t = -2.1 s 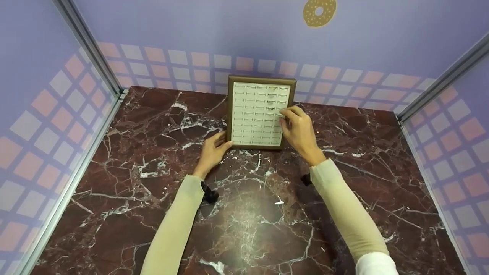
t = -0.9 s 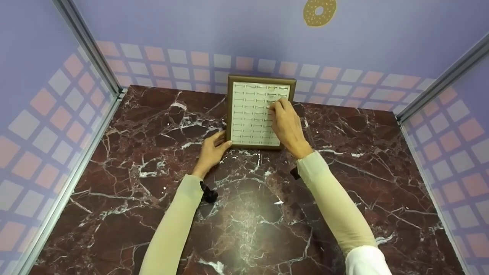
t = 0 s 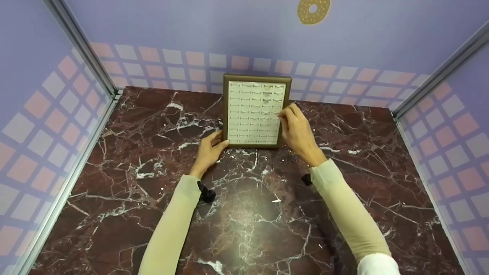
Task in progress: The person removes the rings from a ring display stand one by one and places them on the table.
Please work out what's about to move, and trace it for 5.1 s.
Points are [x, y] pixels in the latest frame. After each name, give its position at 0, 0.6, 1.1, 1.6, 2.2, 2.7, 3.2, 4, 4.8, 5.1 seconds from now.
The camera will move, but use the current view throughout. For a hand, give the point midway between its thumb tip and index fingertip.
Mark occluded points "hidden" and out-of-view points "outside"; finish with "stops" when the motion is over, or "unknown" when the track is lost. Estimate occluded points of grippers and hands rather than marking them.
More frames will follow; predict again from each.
thin silver ring: [277, 115] [292, 134] [301, 144] [304, 151] [305, 152] [305, 151] hidden hidden hidden hidden
right hand: [278, 113] [292, 131] [300, 141] [303, 148] [305, 150] [304, 150] [294, 130] [273, 106] [263, 99] [264, 98]

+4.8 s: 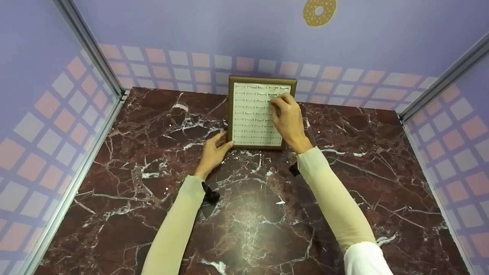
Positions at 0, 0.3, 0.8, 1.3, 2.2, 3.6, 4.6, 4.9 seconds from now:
silver band ring: [271, 102] [271, 101] [271, 102] [276, 107] [285, 125] [297, 159] stops
right hand: [268, 101] [269, 100] [270, 101] [275, 105] [283, 122] [296, 156] [294, 146] [289, 129]

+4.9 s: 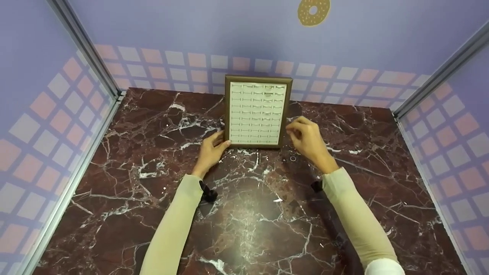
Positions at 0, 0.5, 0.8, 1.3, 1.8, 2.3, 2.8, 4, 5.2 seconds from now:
silver band ring: [268, 94] [268, 94] [268, 94] [268, 94] [269, 94] [271, 98] [280, 109] [298, 145] [300, 158]
right hand: [285, 127] [274, 103] [269, 97] [266, 92] [266, 92] [270, 96] [279, 106] [297, 144] [299, 156]

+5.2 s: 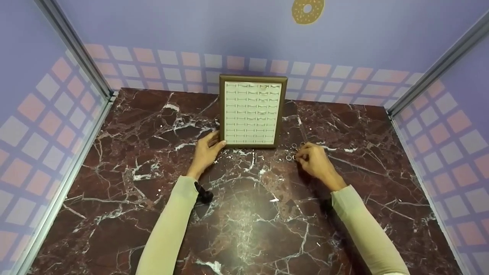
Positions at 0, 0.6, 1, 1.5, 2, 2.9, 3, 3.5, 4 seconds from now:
gold ring: [264, 86] [264, 86] [264, 86] [264, 86] [263, 86] [267, 90] [268, 91] [280, 105] [293, 126]
right hand: [295, 155] [286, 125] [274, 104] [265, 87] [262, 84] [267, 89] [269, 90] [281, 103] [293, 124]

